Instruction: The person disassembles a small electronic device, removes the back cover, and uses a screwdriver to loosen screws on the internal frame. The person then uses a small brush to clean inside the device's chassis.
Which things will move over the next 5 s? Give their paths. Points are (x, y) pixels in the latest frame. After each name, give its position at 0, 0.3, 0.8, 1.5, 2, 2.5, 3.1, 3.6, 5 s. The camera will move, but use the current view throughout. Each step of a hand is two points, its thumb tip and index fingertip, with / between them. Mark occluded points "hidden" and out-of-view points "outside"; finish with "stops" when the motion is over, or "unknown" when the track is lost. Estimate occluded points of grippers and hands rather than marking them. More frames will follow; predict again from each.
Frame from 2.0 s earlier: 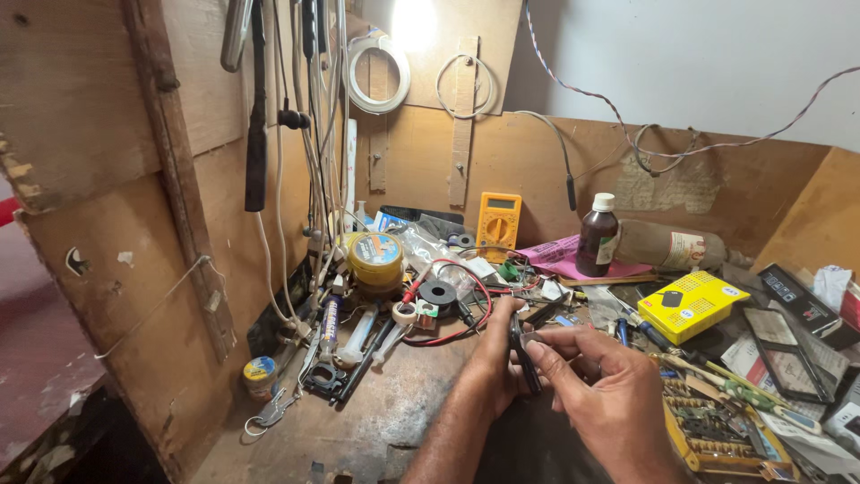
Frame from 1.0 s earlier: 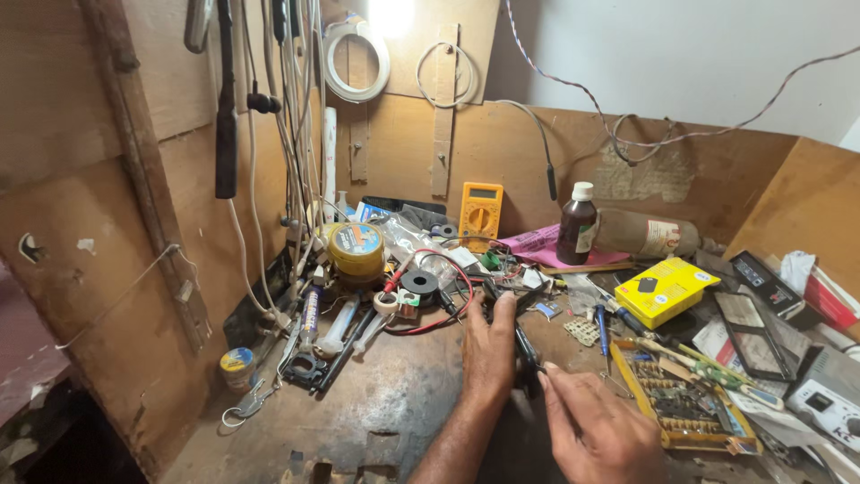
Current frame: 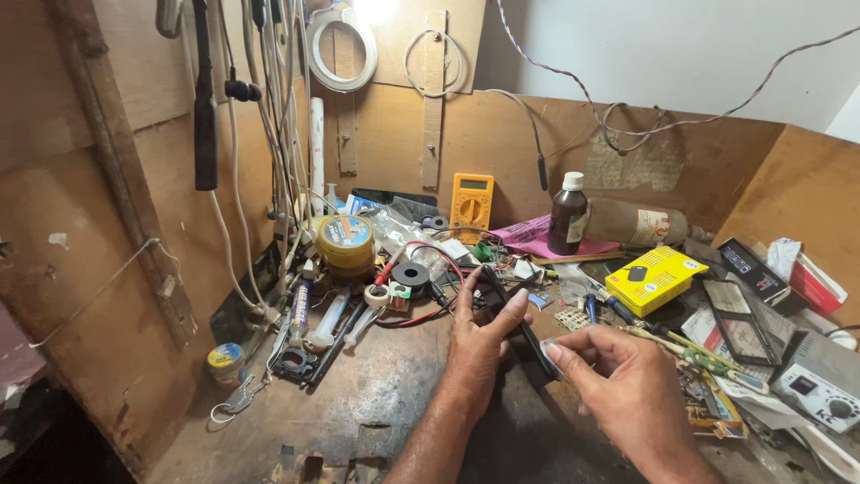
yellow and white utility knife: (554, 356) (587, 393) (583, 385) (578, 373) (600, 373) (593, 370) (584, 366) (578, 356) (572, 340)
left hand: (522, 300)/(483, 270) (520, 302)/(491, 270) (518, 303)/(485, 274) (546, 342)/(487, 273) (558, 371)/(489, 283) (552, 370)/(487, 282) (551, 365)/(486, 282) (549, 370)/(488, 288) (551, 361)/(496, 289)
right hand: (552, 353)/(552, 350) (548, 350)/(554, 366) (547, 360)/(554, 353) (557, 345)/(558, 355) (553, 337)/(565, 352) (543, 334)/(547, 329) (544, 332)/(552, 342) (537, 328)/(549, 338) (545, 306)/(548, 313)

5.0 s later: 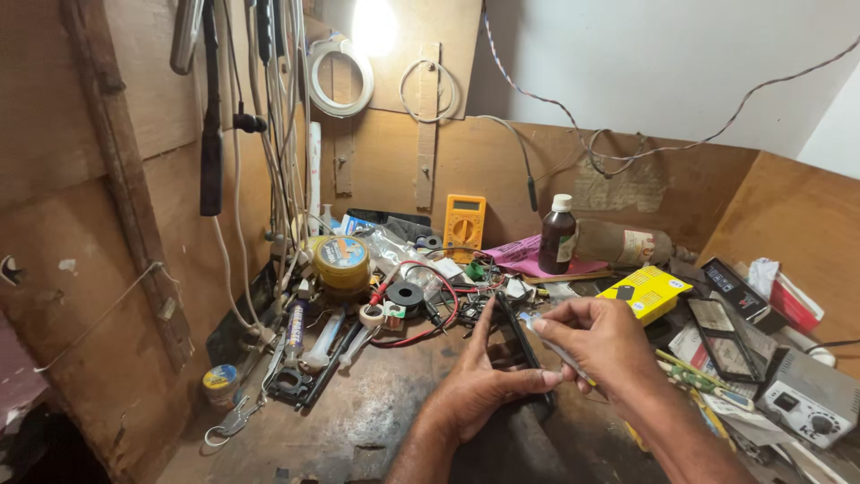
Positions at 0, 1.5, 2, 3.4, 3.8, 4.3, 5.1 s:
yellow and white utility knife: (564, 358) hidden (555, 352) hidden (584, 404) (560, 381) (595, 389)
left hand: (544, 380)/(489, 308) (542, 379)/(499, 305) (545, 383)/(496, 304) (554, 392)/(500, 316) (527, 350)/(476, 317) (531, 352)/(480, 312) (534, 353)/(479, 307)
right hand: (537, 324)/(540, 331) (528, 328)/(535, 326) (532, 329)/(546, 339) (536, 322)/(551, 330) (564, 366)/(565, 367) (559, 376)/(565, 373) (564, 399)/(569, 381)

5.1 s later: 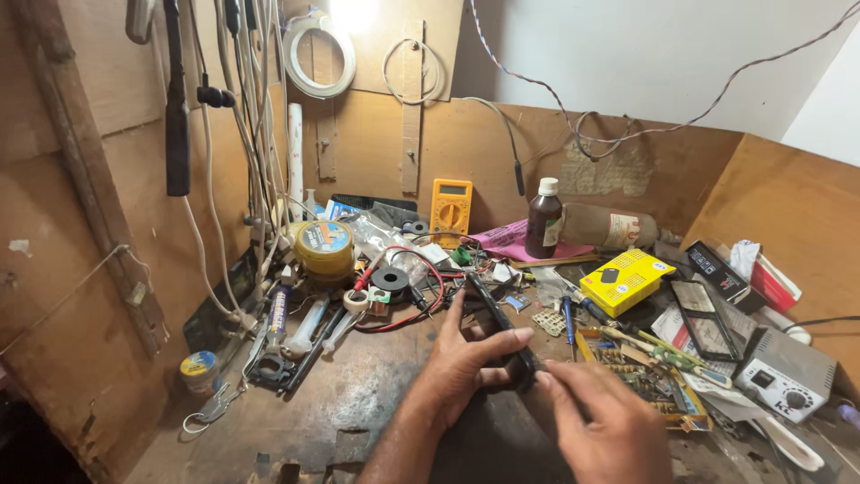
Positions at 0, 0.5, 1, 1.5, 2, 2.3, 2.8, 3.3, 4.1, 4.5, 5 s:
black smartphone body: (501, 327) (484, 326) (482, 331) (502, 336) (504, 337) (507, 341) (509, 337) (511, 337) (507, 337) (513, 337) (515, 337)
yellow and white utility knife: (579, 371) (597, 375) (636, 383) (636, 383) (636, 383) (636, 383) (636, 383) (636, 383) (636, 383) (636, 383) hidden
left hand: (519, 336)/(465, 292) (466, 292)/(488, 299) (452, 291)/(490, 300) (493, 302)/(468, 272) (499, 306)/(471, 274) (505, 307)/(473, 274) (527, 362)/(471, 281) (532, 366)/(473, 283) (530, 370)/(476, 281) (530, 375)/(478, 287) (531, 375)/(482, 285)
right hand: (548, 381)/(553, 363) (596, 360)/(606, 360) (536, 388)/(539, 362) (533, 378)/(527, 340) (537, 379)/(537, 330) (537, 386)/(547, 328) (541, 394)/(569, 325) (541, 394)/(573, 322) (547, 389)/(574, 326) (528, 321)/(523, 304) (519, 308)/(518, 295)

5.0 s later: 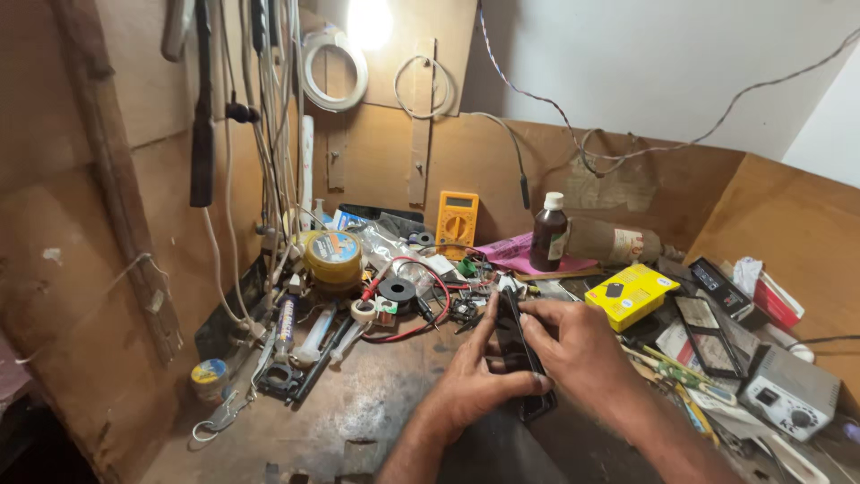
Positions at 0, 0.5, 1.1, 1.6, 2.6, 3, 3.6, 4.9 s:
black smartphone body: (520, 350) (523, 345) (522, 349) (524, 359) (510, 349) (499, 356) (488, 355) (449, 364)
black phone back cover: hidden hidden hidden hidden hidden (521, 361) (519, 371) (555, 346)
left hand: (536, 388)/(487, 297) (539, 379)/(494, 290) (539, 384)/(497, 298) (541, 389)/(497, 306) (518, 367)/(473, 299) (525, 370)/(520, 336) (495, 345)/(493, 309) (425, 338)/(453, 334)
right hand: (524, 320)/(522, 307) (525, 307)/(518, 283) (521, 298)/(517, 279) (513, 292)/(513, 285) (549, 369)/(509, 369) (554, 371)/(515, 374) (559, 376)/(504, 385) (602, 348)/(542, 362)

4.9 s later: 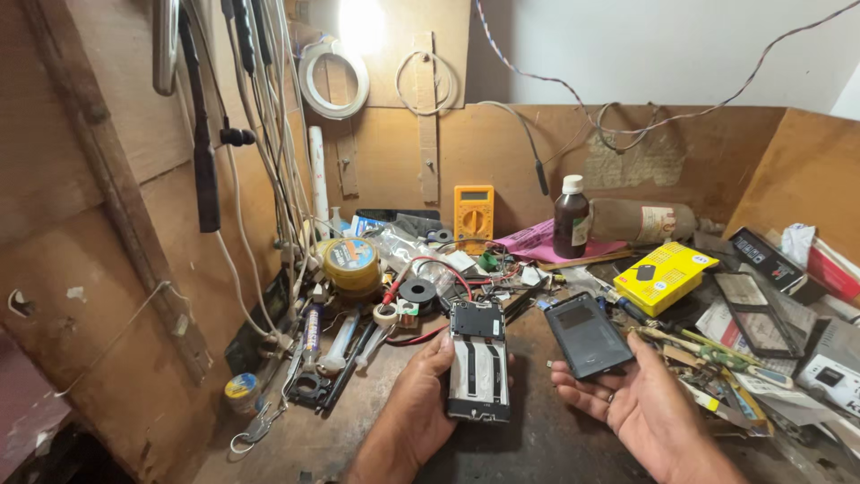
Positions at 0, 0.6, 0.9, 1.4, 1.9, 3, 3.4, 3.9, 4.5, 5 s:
black smartphone body: (478, 360) (479, 364) (478, 366) (482, 366) (484, 366) (494, 377) (494, 379) (485, 375) (489, 375) (495, 375)
left hand: (451, 336)/(480, 330) (451, 330)/(493, 339) (494, 364)/(490, 347) (500, 366)/(493, 347) (472, 347)/(489, 340) (491, 374)/(496, 340) (488, 370)/(493, 346) (501, 375)/(484, 342) (487, 366)/(471, 322) (493, 366)/(479, 317)
right hand: (638, 334)/(575, 352) (611, 348)/(598, 344) (602, 367)/(615, 344) (603, 371)/(617, 350) (612, 371)/(622, 350) (615, 375)/(612, 360) (616, 374)/(613, 359) (615, 376)/(609, 360) (615, 372)/(608, 359) (606, 366)/(604, 346)

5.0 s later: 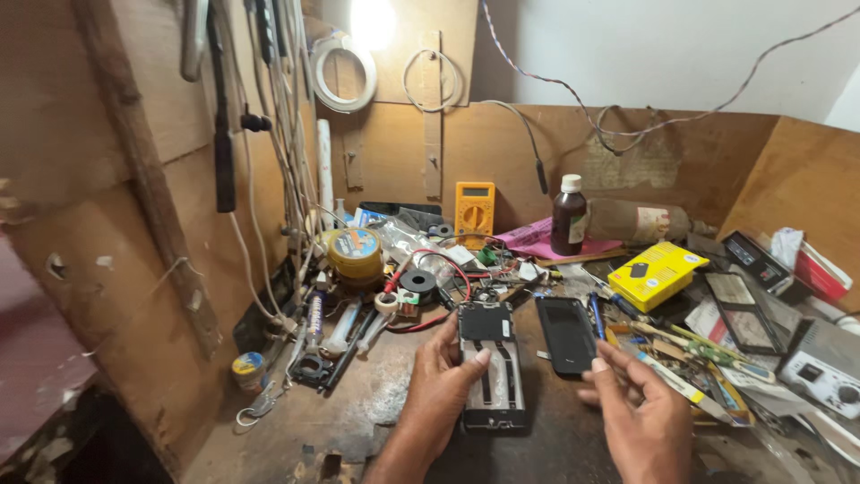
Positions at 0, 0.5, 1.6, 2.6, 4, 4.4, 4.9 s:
blue screwdriver: (597, 317) (597, 317) (597, 317) (597, 317) (614, 259) (581, 340) (591, 343)
left hand: (489, 357)/(477, 309) (493, 361)/(484, 314) (492, 360)/(487, 320) (509, 380)/(487, 329) (512, 390)/(477, 325) (508, 392)/(473, 323) (499, 391)/(461, 329)
right hand: (598, 360)/(597, 341) (488, 345)/(483, 296) (532, 325)/(541, 287) (648, 343)/(653, 336) (606, 274)/(616, 290) (560, 368)/(586, 354) (541, 378)/(606, 366)

